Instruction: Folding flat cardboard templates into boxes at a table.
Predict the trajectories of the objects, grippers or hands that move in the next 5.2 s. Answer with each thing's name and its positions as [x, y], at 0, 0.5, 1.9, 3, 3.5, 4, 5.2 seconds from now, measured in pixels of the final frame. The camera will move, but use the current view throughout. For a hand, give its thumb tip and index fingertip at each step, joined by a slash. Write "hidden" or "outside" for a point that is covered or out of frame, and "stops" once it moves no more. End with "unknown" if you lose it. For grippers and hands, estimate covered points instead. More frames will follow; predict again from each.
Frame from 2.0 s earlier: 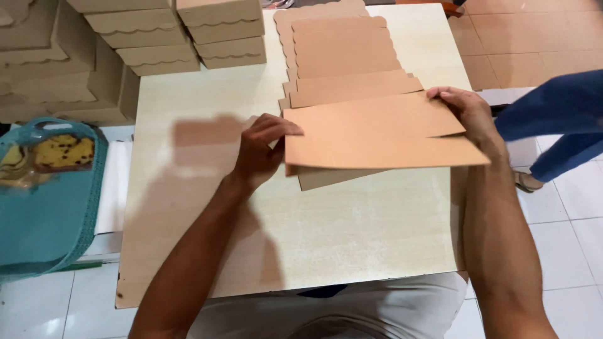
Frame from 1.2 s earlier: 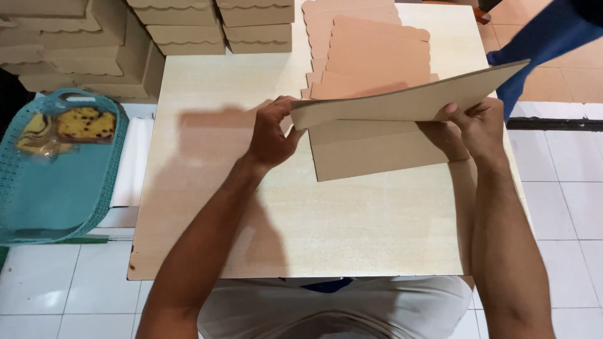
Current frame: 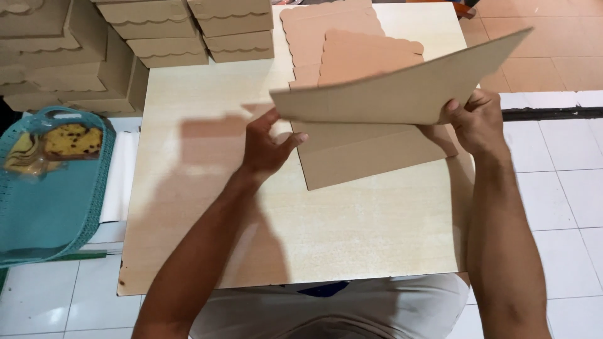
flat brown cardboard box template: [382, 89] [389, 67] [352, 108] [352, 109] [383, 61] [367, 133] [361, 113]
left hand: [302, 135]/[297, 115] [323, 145]/[298, 152] [322, 159]/[337, 154] [303, 112]/[266, 78] [292, 71]/[279, 77] [313, 172]/[322, 179] [315, 160]/[291, 140]
right hand: [451, 103]/[458, 117] [463, 83]/[457, 103] [397, 128]/[384, 94] [419, 90]/[449, 68] [507, 67]/[497, 38] [441, 193]/[443, 179] [368, 159]/[374, 138]

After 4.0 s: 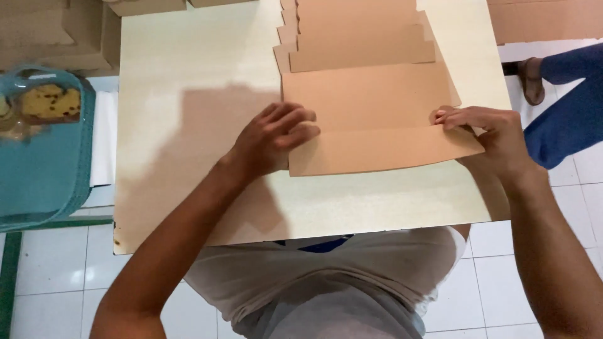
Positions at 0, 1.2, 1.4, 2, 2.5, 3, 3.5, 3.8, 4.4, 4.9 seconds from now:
flat brown cardboard box template: [363, 80] [357, 59] [356, 54] [361, 51] [358, 53] [349, 91] [347, 92] [346, 90] [351, 97] [348, 103]
left hand: [304, 126]/[314, 132] [308, 113]/[281, 92] [314, 113]/[323, 74] [340, 117]/[332, 77] [330, 105]/[331, 86] [329, 151]/[323, 140] [317, 155]/[313, 141] [322, 145]/[317, 136] [279, 173]/[308, 164] [281, 187]/[302, 191]
right hand: [441, 144]/[444, 129] [364, 110]/[371, 88] [354, 103]/[369, 86] [354, 118]/[341, 80] [339, 106]/[341, 80] [334, 156]/[342, 146] [354, 138]/[353, 109] [335, 134]/[334, 114] [443, 156]/[445, 136] [449, 180]/[446, 176]

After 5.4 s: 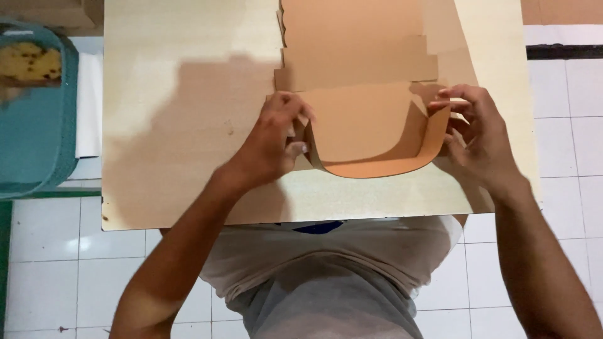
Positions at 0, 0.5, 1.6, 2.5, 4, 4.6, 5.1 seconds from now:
flat brown cardboard box template: [360, 75] [362, 78] [367, 65] [366, 64] [365, 64] [361, 65] [361, 69]
left hand: [296, 149]/[313, 124] [328, 176]/[307, 133] [382, 135]/[393, 137] [398, 139]/[391, 150] [404, 140]/[395, 152] [385, 138]/[383, 148] [251, 133]/[225, 115]
right hand: [447, 132]/[447, 99] [407, 166]/[464, 102] [408, 156]/[437, 147] [397, 147]/[405, 134] [396, 144]/[397, 147] [383, 150]/[395, 158] [390, 171]/[382, 141]

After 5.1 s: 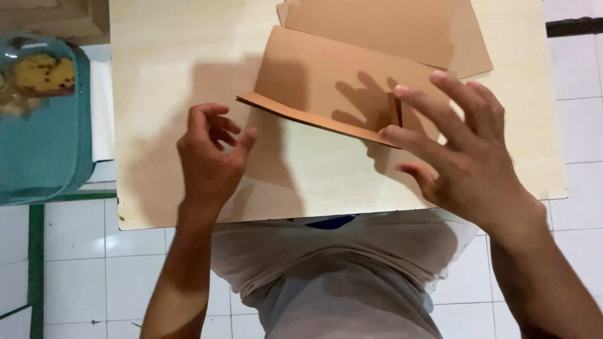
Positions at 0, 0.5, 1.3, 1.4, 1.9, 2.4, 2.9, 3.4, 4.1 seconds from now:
flat brown cardboard box template: [363, 58] [368, 52] [392, 53] [391, 54] [401, 47] [401, 45] [402, 45] [402, 42] [394, 49]
left hand: [255, 131]/[227, 114] [292, 130]/[293, 124] [370, 131]/[361, 111] [372, 140]/[372, 116] [373, 132]/[375, 141] [384, 131]/[383, 121] [379, 122]/[381, 131] [382, 126]/[381, 129] [368, 141]/[366, 119]
right hand: [397, 163]/[387, 133] [426, 124]/[429, 129] [377, 139]/[379, 138] [384, 133]/[384, 136] [373, 122]/[384, 128] [427, 118]/[438, 141] [392, 117]/[390, 118] [400, 118]/[399, 119] [471, 100]/[492, 72]

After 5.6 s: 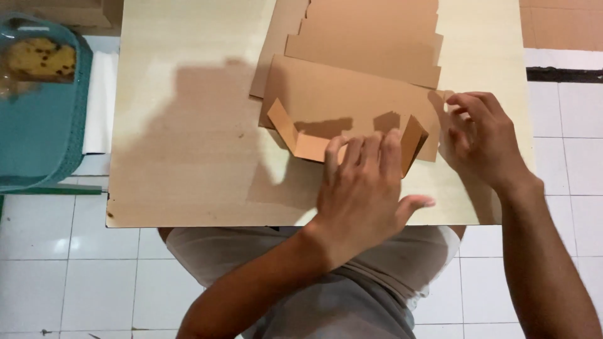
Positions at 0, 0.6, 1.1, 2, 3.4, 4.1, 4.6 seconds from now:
flat brown cardboard box template: [360, 73] [311, 88] [292, 86] [318, 94] [315, 95] [324, 98] [324, 103]
left hand: [433, 202]/[393, 137] [282, 187]/[303, 194] [269, 202]/[270, 212] [277, 175]/[275, 174] [279, 157]/[261, 130] [288, 161]/[263, 115] [273, 167]/[264, 118]
right hand: [463, 129]/[449, 101] [372, 139]/[350, 129] [340, 139]/[324, 134] [325, 152]/[327, 151] [308, 152]/[327, 88] [298, 161]/[283, 99] [329, 150]/[294, 95]

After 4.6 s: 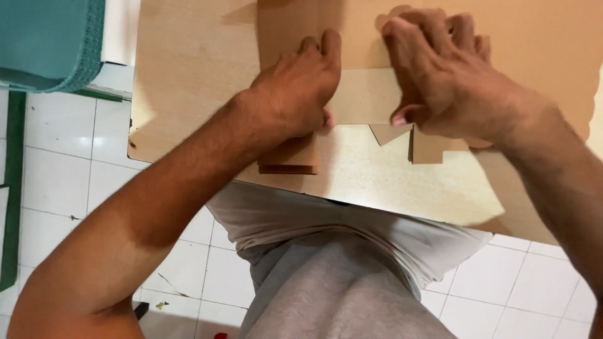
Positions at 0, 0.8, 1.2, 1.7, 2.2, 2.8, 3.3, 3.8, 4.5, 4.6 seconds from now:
flat brown cardboard box template: [419, 57] [435, 83] [487, 139] [531, 149] [457, 106] [375, 87] [363, 93] [371, 87] [365, 85] [367, 86]
left hand: [327, 126]/[330, 60] [282, 12]/outside [394, 68]/[380, 64] [412, 130]/[409, 80] [415, 245]/[407, 217] [399, 198]/[398, 212] [359, 166]/[382, 149] [369, 146]/[381, 153] [363, 146]/[384, 149] [365, 145]/[385, 148]
right hand: [403, 120]/[381, 36] [447, 178]/[450, 170] outside/[596, 189] [585, 232]/[599, 215] outside [450, 191]/[430, 136] [469, 180]/[435, 137] [476, 172]/[450, 142] [469, 183]/[456, 124] [456, 177]/[450, 134]

